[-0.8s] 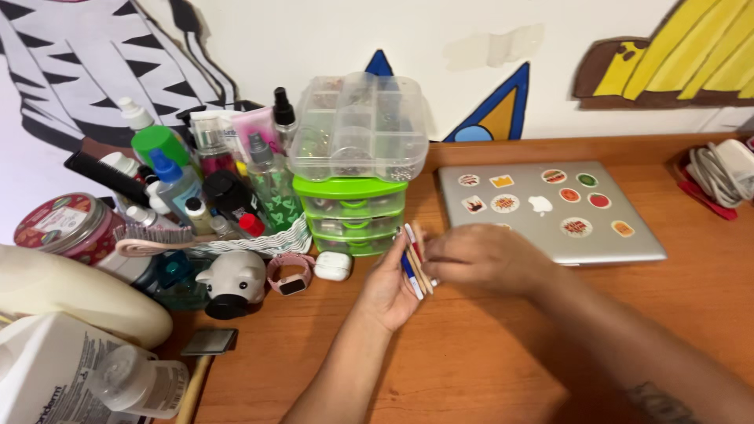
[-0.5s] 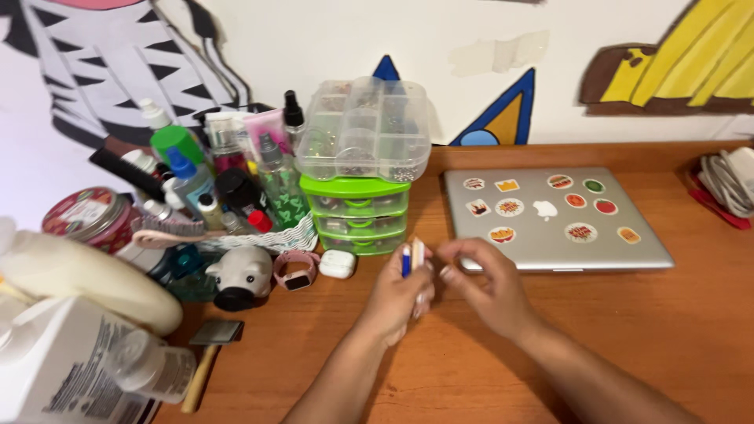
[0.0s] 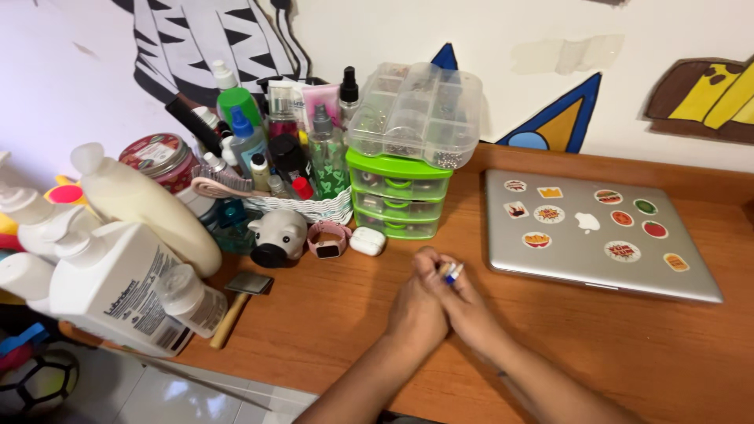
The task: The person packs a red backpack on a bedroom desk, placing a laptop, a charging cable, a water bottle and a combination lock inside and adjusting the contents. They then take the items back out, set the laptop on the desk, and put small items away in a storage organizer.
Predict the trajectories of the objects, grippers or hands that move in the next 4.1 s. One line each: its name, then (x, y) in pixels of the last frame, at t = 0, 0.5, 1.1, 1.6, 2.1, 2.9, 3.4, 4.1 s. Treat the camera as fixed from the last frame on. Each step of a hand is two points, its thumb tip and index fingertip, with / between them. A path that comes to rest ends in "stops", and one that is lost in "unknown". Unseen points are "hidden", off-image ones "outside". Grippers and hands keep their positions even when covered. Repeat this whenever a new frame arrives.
bunch of pencils and pens: (451, 273) (487, 275) (493, 275) (495, 270) (489, 261) (366, 211) hidden hidden
clear organizer drawer with green handle: (397, 206) (397, 206) (397, 207) (396, 211) (396, 209) (382, 232) (380, 230) (389, 212)
left hand: (449, 281)/(434, 255) (452, 298)/(427, 223) (412, 237)/(391, 198) (407, 241)/(386, 213) (415, 238)/(393, 207) (414, 277)/(385, 248) (413, 277)/(384, 246) (414, 241)/(389, 211)
right hand: (431, 281)/(428, 259) (500, 249)/(484, 256) (509, 240)/(494, 255) (520, 231)/(501, 246) (502, 228)/(485, 243) (352, 217)/(362, 204) (367, 229)/(364, 210) (466, 216)/(454, 211)

